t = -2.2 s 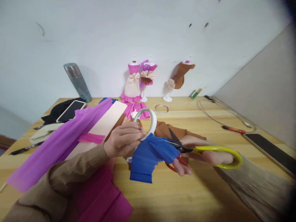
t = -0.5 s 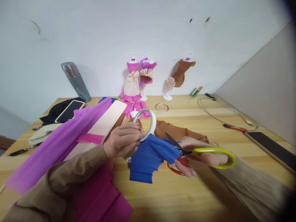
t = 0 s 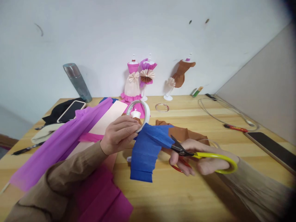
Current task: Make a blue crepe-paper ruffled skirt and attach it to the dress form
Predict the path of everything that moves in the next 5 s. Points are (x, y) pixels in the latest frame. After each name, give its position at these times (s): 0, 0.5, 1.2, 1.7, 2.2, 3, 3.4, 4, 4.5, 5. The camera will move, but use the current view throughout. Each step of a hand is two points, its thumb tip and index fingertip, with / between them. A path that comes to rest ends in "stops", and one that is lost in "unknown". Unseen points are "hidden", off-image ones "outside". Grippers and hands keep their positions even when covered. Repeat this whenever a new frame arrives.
scissors with yellow and red handles: (187, 154) (153, 190) (173, 159) (224, 162) (232, 156) (204, 177) (200, 179) (189, 162) (195, 192) (252, 176)
white tape roll: (138, 115) (129, 114) (137, 131) (144, 142) (156, 171) (160, 164) (154, 158) (146, 151) (145, 129) (152, 132)
blue crepe-paper ruffle: (147, 145) (141, 146) (146, 156) (155, 169) (161, 189) (167, 193) (163, 185) (157, 172) (162, 148) (170, 159)
left hand: (137, 134)/(142, 131) (133, 127)/(124, 133) (138, 141)/(127, 150) (147, 150)/(134, 161) (155, 179)/(146, 194) (160, 175)/(152, 189) (156, 170)/(148, 180) (147, 162)/(142, 172) (152, 147)/(155, 144) (151, 155)/(161, 151)
right hand: (203, 169)/(175, 164) (154, 186)/(149, 187) (159, 171)/(164, 159) (211, 177)/(203, 162) (214, 154)/(211, 149) (188, 171)/(189, 171) (188, 175)/(187, 175) (177, 160)/(176, 157) (179, 190)/(176, 187) (264, 204)/(208, 167)

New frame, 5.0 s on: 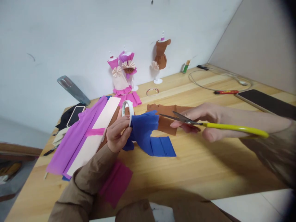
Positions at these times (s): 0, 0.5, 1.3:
white tape roll: (128, 113) (131, 115) (134, 118)
blue crepe-paper ruffle: (144, 128) (146, 132) (150, 135)
left hand: (130, 129)/(136, 124) (134, 132)/(140, 128) (137, 135)/(143, 129)
right hand: (198, 138)/(172, 128) (207, 130)/(180, 126) (201, 141)/(176, 134)

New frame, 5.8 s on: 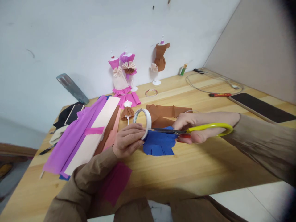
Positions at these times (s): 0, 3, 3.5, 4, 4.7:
scissors with yellow and red handles: (183, 132) (161, 115) (141, 117) stops
white tape roll: (142, 124) (70, 96) (124, 118) (135, 125) (147, 118)
blue crepe-paper ruffle: (159, 141) (88, 101) (127, 136) (138, 143) (154, 135)
blue crepe-paper offcut: hidden (160, 105) (154, 107) stops
left hand: (143, 143)/(150, 137) (74, 102)/(77, 113) (120, 130)/(125, 131) (130, 135)/(137, 114) (132, 133)/(135, 124)
right hand: (191, 142)/(191, 145) (165, 121)/(158, 113) (142, 112)/(134, 111) (146, 123)/(147, 129) (158, 111)/(159, 118)

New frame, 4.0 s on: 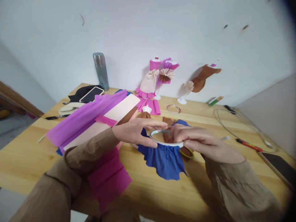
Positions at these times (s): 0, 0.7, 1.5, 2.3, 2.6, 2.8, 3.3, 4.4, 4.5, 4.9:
white tape roll: (166, 138) (183, 136) (182, 131) (184, 130) (184, 129) (182, 128) (181, 128) (183, 115) (183, 115) (177, 119)
blue crepe-paper ruffle: (164, 158) (188, 160) (173, 146) (173, 143) (173, 140) (170, 139) (165, 137) (152, 113) (151, 112) (159, 123)
left hand: (157, 146)/(171, 127) (152, 142)/(158, 134) (146, 122)/(150, 128) (148, 136)/(146, 131) (145, 128)/(148, 123) (144, 125)/(149, 121) (144, 123)/(146, 122) (143, 118)/(145, 122) (143, 118)/(144, 123) (142, 115)/(142, 114)
right hand: (185, 143)/(180, 148) (207, 137)/(202, 145) (197, 133)/(190, 135) (199, 130)/(192, 133) (197, 130)/(190, 132) (194, 131)/(187, 133) (194, 132)/(185, 132) (184, 131)/(176, 127) (184, 130)/(175, 127) (180, 135)/(169, 131)

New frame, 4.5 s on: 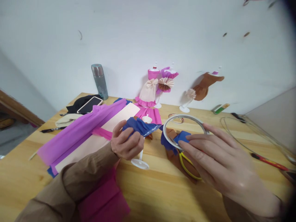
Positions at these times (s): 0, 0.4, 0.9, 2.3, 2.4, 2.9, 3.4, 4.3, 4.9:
white tape roll: (185, 133) (179, 137) (174, 142) (168, 137) (167, 137) (171, 136) (177, 140) (171, 147) (165, 130)
blue crepe-paper ruffle: (149, 128) (159, 141) (158, 153) (155, 151) (156, 151) (157, 147) (155, 147) (153, 155) (149, 135)
left hand: (140, 135)/(142, 140) (140, 129)/(141, 128) (140, 132)/(145, 129) (146, 137)/(146, 138) (146, 139)/(146, 137) (140, 132)/(140, 133) (143, 139)/(141, 140) (141, 144)/(139, 143) (141, 127)/(138, 128)
right hand: (188, 151)/(177, 147) (184, 156)/(171, 152) (185, 148)/(177, 148) (182, 143)/(178, 143) (183, 144)/(176, 144) (186, 144)/(179, 144) (187, 149)/(179, 148) (178, 147)/(175, 149) (173, 132)/(170, 130)

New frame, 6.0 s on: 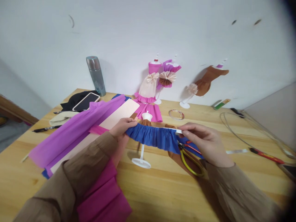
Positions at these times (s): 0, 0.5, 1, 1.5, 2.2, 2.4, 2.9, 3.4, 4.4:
white tape roll: (172, 130) (179, 139) (184, 134) (187, 145) (191, 158) (189, 152) (183, 148) (177, 144) (190, 148)
blue crepe-paper ruffle: (154, 137) (160, 153) (165, 144) (165, 157) (174, 180) (168, 167) (162, 158) (163, 158) (177, 166)
white dress form with short brown skirt: (146, 122) (146, 122) (146, 122) (146, 122) (146, 122) (146, 122) (146, 122) (146, 122) (146, 116)
left hand: (141, 122)/(137, 126) (145, 138)/(143, 136) (144, 129)/(139, 130) (141, 134)/(138, 133) (141, 143)/(137, 144) (142, 138)/(139, 138) (144, 135)/(138, 135) (147, 138)/(141, 139) (147, 136)/(146, 138)
right hand: (182, 131)/(180, 130) (188, 141)/(184, 139) (196, 134)/(193, 132) (197, 147)/(193, 146) (209, 161)/(197, 158) (207, 160)/(198, 160) (193, 152)/(185, 149) (187, 146)/(182, 143) (207, 152)/(204, 150)

